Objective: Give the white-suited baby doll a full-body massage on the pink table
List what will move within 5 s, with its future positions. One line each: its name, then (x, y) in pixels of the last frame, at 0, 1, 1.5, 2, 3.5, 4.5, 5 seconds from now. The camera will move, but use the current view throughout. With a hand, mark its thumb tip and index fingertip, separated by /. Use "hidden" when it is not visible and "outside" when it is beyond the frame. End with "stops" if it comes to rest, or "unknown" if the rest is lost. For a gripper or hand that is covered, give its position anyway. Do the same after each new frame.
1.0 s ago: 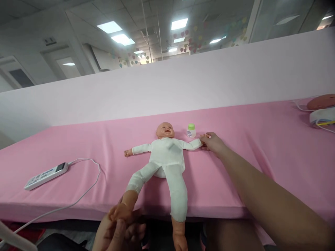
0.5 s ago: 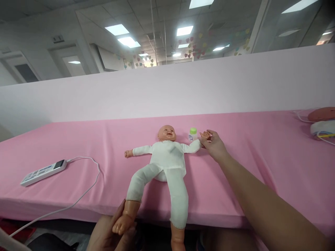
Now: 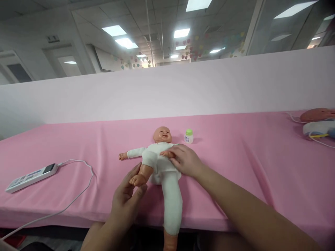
left hand: (145, 182)/(140, 166) (124, 229)/(119, 204) (127, 232)/(125, 212) (146, 187)/(139, 169) (132, 238)/(131, 212) (144, 186)/(140, 169) (137, 236)/(139, 212)
right hand: (173, 158)/(165, 151) (197, 145)/(200, 141) (195, 143)/(202, 135) (173, 159)/(165, 153) (197, 142)/(202, 136) (175, 163)/(171, 160) (196, 141)/(200, 135)

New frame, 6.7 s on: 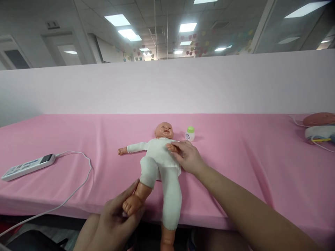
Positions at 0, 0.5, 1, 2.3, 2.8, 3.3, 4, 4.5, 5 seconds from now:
left hand: (143, 206)/(140, 181) (133, 238)/(135, 209) unknown
right hand: (174, 152)/(170, 145) (199, 143)/(203, 139) (191, 140)/(195, 132) (198, 141)/(207, 136) (200, 141)/(206, 137) (179, 151)/(174, 147) (180, 150)/(174, 145) (201, 138)/(206, 135) (191, 140)/(196, 129)

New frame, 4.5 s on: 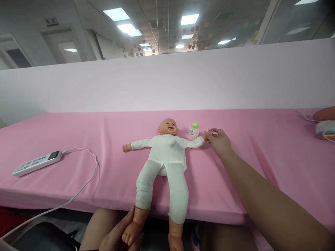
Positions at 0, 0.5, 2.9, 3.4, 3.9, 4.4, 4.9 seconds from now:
right hand: (206, 134)/(211, 130) (196, 135)/(201, 125) (195, 210)/(191, 194) unknown

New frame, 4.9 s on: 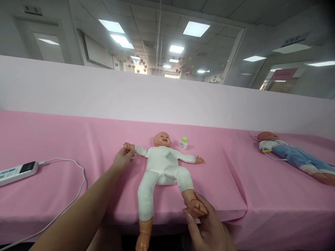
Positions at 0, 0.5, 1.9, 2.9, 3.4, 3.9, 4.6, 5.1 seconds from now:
white-suited baby doll: (162, 167) (163, 166) (164, 164) (163, 162) (169, 163) (166, 162) (164, 164) (163, 165)
left hand: (135, 147)/(134, 149) (159, 155)/(163, 150) unknown
right hand: (190, 212)/(195, 194) (181, 175)/(182, 163) (181, 235)/(186, 208) (182, 188)/(188, 170) (185, 232)/(192, 209) (185, 213)/(193, 193) (179, 176)/(181, 166) (188, 225)/(189, 205)

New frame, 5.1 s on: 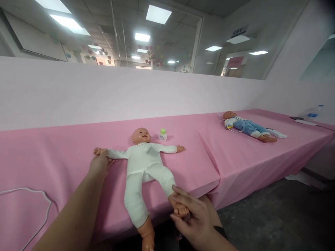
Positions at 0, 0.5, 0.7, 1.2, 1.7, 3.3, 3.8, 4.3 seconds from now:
left hand: (109, 151)/(108, 151) (114, 150)/(112, 151) (130, 153)/(129, 148) (138, 157)/(140, 150) (114, 148)/(115, 151) (129, 153)/(129, 150) (109, 152)/(111, 152) (128, 153)/(126, 149)
right hand: (175, 215)/(172, 197) (172, 221)/(169, 202) (169, 197)/(167, 181) (156, 169)/(155, 158) (174, 199)/(171, 183) (165, 188)/(165, 171) (175, 223)/(171, 203) (174, 206)/(172, 187)

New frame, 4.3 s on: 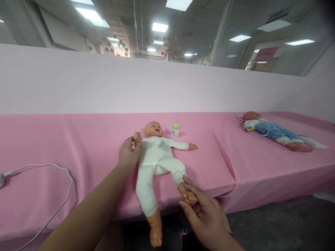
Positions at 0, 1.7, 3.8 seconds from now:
right hand: (184, 202)/(183, 183) (180, 211)/(179, 192) (176, 227)/(172, 208)

